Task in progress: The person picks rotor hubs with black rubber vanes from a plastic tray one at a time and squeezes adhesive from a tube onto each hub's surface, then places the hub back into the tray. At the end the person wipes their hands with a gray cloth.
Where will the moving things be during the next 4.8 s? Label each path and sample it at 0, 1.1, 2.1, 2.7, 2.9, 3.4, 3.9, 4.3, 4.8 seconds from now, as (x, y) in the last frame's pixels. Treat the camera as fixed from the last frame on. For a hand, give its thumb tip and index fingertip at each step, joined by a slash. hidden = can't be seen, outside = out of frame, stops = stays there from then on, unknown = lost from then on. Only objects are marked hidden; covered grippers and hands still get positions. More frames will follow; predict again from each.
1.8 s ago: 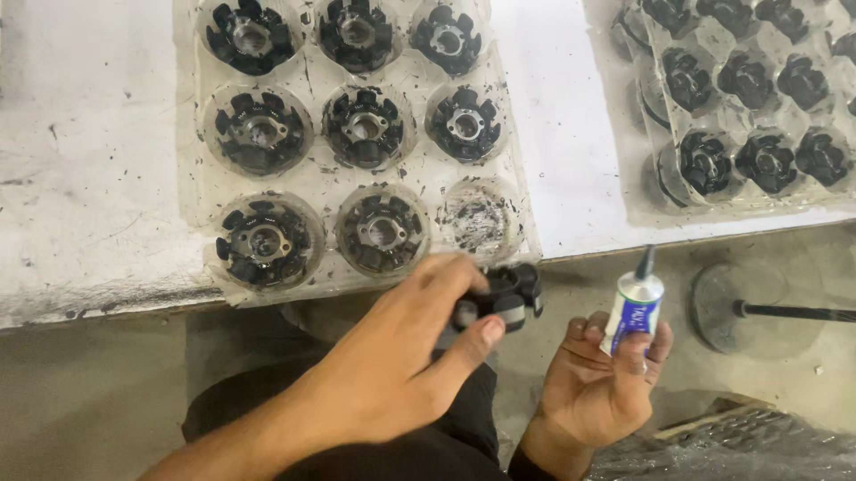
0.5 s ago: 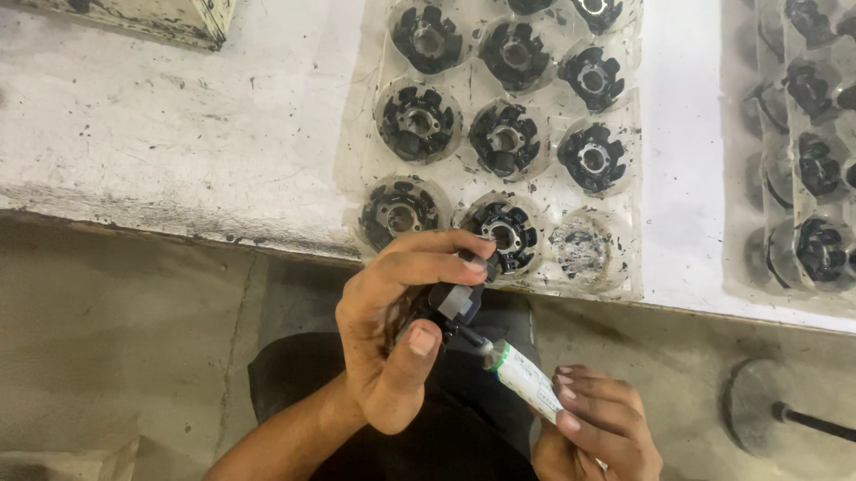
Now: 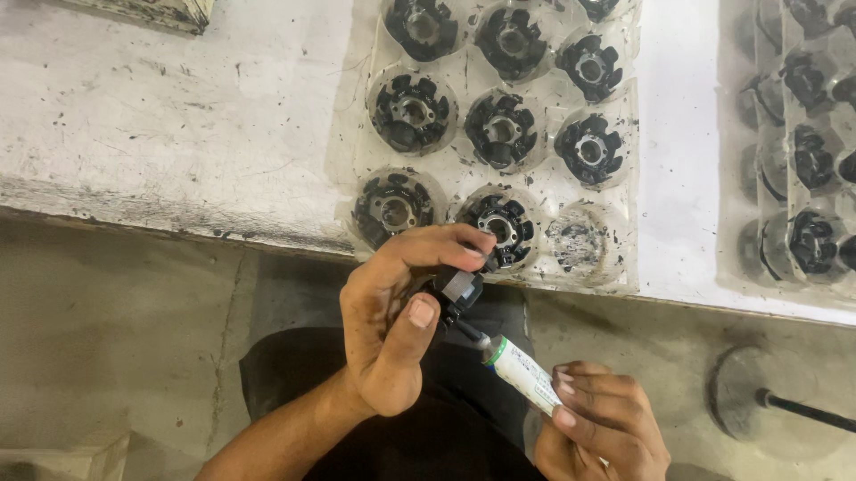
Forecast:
white and blue adhesive tube: (522, 373) (549, 366) (531, 362) (685, 406) (702, 414) (728, 400) (650, 357) (523, 388) (523, 390)
black-vaned rotor hub: (441, 297) (431, 286) (436, 283) (554, 227) (603, 247) (588, 237) stops
black-vaned rotor hub: (590, 150) (590, 150) (590, 150) (590, 150) (590, 150) (590, 150) (598, 320) (463, 298) (460, 315)
left hand: (426, 299)/(463, 264) (376, 269)/(421, 230) (378, 255)/(431, 237) (530, 179)/(547, 180) (613, 202)/(609, 198) (613, 181)/(579, 151) (603, 371)/(568, 281) (464, 344)/(464, 245) (450, 343)/(481, 299)
right hand: (547, 387)/(566, 407) (554, 380)/(593, 399) (551, 380)/(571, 394) (688, 423)/(730, 451) (707, 434)/(742, 459) (736, 430)/(750, 426) (656, 387)/(677, 367) (528, 405)/(572, 418) (538, 406)/(567, 426)

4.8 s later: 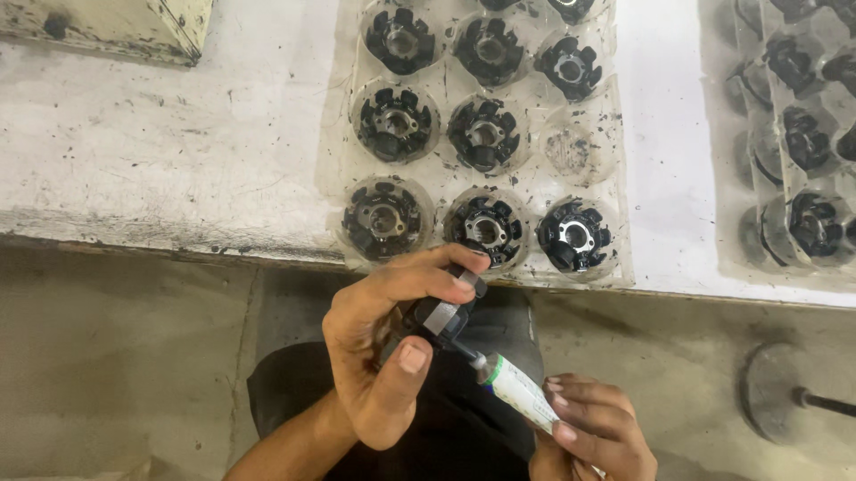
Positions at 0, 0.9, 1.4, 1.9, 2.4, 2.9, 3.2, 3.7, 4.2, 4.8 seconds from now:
white and blue adhesive tube: (519, 391) (526, 387) (545, 381) (541, 376) (542, 376) (622, 367) (650, 385) (661, 363) (637, 354) (576, 365)
black-vaned rotor hub: (433, 313) (437, 313) (421, 299) (437, 296) (439, 293) (474, 214) (580, 136) (578, 146) stops
black-vaned rotor hub: (400, 41) (400, 41) (400, 41) (400, 41) (400, 41) (400, 41) (400, 41) (401, 41) (402, 41) (401, 232)
left hand: (421, 340)/(456, 298) (398, 313)/(461, 280) (362, 286)/(411, 243) (384, 274)/(433, 247) (387, 264)/(439, 249) (424, 180)/(471, 175) (581, 88)/(574, 95) (456, 36)/(444, 31) (415, 55)/(386, 31) (329, 243)/(378, 170)
right hand: (536, 407)/(565, 426) (547, 403)/(570, 425) (563, 395)/(585, 419) (566, 389)/(582, 413) (563, 387)/(583, 409) (621, 378)/(659, 395) (661, 399)/(689, 411) (666, 387)/(692, 393) (651, 376)/(671, 363) (583, 377)/(624, 390)

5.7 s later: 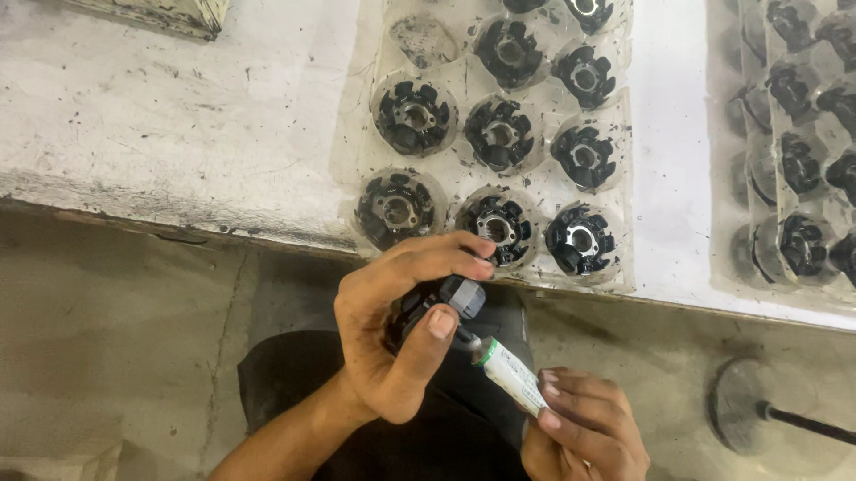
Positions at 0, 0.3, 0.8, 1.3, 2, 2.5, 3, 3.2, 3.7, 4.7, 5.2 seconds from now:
white and blue adhesive tube: (514, 377) (517, 376) (521, 374) (525, 373) (534, 370) (531, 353) (573, 343) (572, 336) (598, 328) (493, 363) (502, 371)
black-vaned rotor hub: (435, 305) (440, 299) (439, 289) (428, 278) (434, 284) (435, 265) (417, 10) (430, 31) stops
black-vaned rotor hub: outside outside outside outside outside outside outside outside outside (410, 289) (424, 298)
left hand: (442, 309)/(472, 277) (447, 297)/(476, 267) (444, 287)/(475, 263) (368, 260)/(420, 225) (382, 261)/(433, 237) (376, 230)/(435, 218) outside outside outside (401, 296)/(428, 258) (431, 304)/(453, 260)
right hand: (532, 393)/(552, 413) (542, 390)/(556, 411) (545, 390)/(560, 410) (546, 386)/(573, 401) (552, 388)/(575, 399) (553, 372)/(580, 385) (575, 353)/(608, 370) (573, 349)/(606, 357) (612, 347)/(620, 332) (501, 373)/(536, 392) (524, 386)/(542, 400)

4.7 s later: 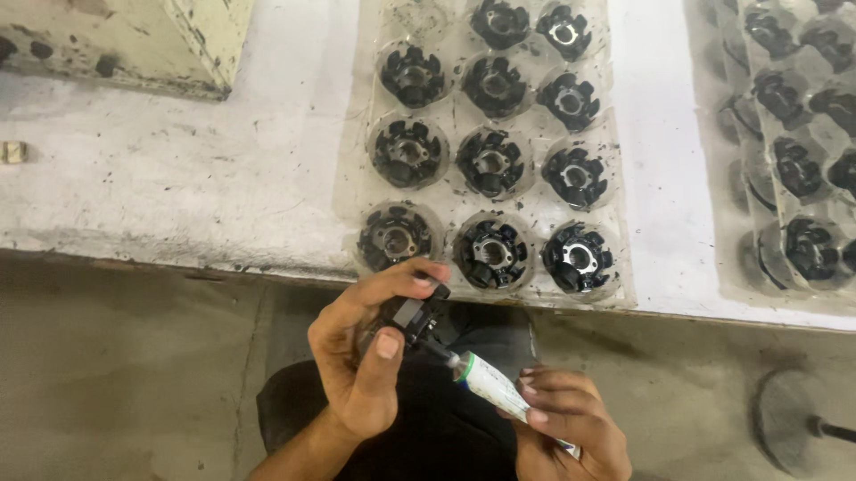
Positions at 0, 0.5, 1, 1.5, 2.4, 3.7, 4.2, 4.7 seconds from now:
white and blue adhesive tube: (495, 387) (503, 395) (512, 395) (523, 391) (532, 384) (575, 383) (539, 365) (573, 379)
black-vaned rotor hub: (401, 321) (413, 329) (420, 318) (415, 313) (422, 314) (409, 53) (420, 33) (432, 12)
left hand: (390, 328)/(417, 291) (419, 334)/(440, 292) (419, 320)/(443, 282) (365, 298)/(408, 261) (373, 300)/(417, 268) (373, 3)/(386, 13) unknown
right hand: (504, 397)/(537, 415) (526, 409)/(542, 424) (537, 407)/(553, 421) (544, 404)/(566, 419) (550, 394)/(578, 413) (582, 394)/(617, 405) (544, 378)/(576, 386) (585, 397)/(615, 402)

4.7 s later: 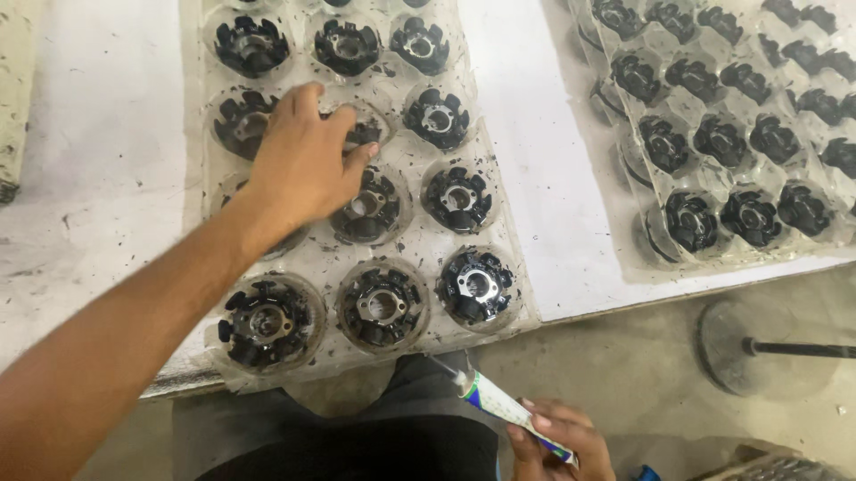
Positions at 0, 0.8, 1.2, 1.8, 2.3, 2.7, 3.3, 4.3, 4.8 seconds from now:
white and blue adhesive tube: (500, 405) (460, 434) (451, 439) (445, 437) (448, 433) (449, 420) (461, 419) (520, 416) (485, 398)
black-vaned rotor hub: (353, 130) (284, 397) (260, 427) (269, 414) (265, 408) (273, 391) (293, 386) (244, 334) (356, 115)
left hand: (373, 155)/(350, 134) (263, 402)/(314, 331) (294, 434)/(324, 375) (306, 403)/(331, 355) (263, 387)/(307, 340) (238, 377)/(285, 323) (268, 373)/(312, 325) (204, 302)/(271, 268) (348, 72)/(339, 75)
right hand: (515, 420)/(543, 420) (471, 446)/(508, 456) (476, 448)/(495, 466) (469, 447)/(484, 465) (473, 439)/(488, 459) (472, 425)/(491, 439) (477, 426)/(498, 442) (517, 415)/(557, 430) (492, 410)/(526, 413)

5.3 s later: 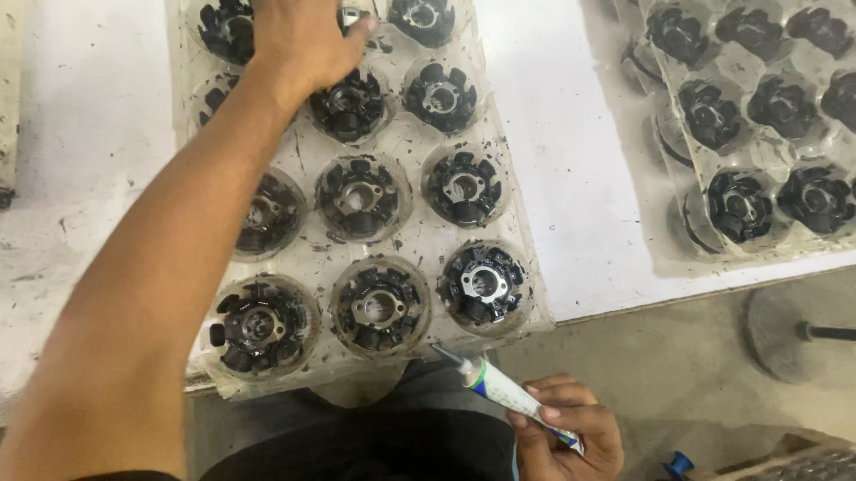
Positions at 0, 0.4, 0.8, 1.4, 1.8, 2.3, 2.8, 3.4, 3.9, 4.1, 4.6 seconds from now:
white and blue adhesive tube: (507, 393) (515, 379) (474, 414) (440, 451) (441, 454) (446, 452) (449, 452) (467, 439) (458, 438) (463, 425) (470, 397)
black-vaned rotor hub: hidden (250, 268) (255, 349) (247, 451) (272, 431) (280, 415) (272, 419) (316, 393) (320, 385) (319, 367) (312, 26)
right hand: (518, 405)/(550, 413) (521, 400)/(551, 388) (477, 437)/(518, 419) (457, 463)/outside (469, 469)/outside (473, 470)/outside (476, 466)/outside (493, 452)/(507, 477) (485, 453)/(498, 474) (488, 438)/(509, 458) (482, 406)/(516, 420)

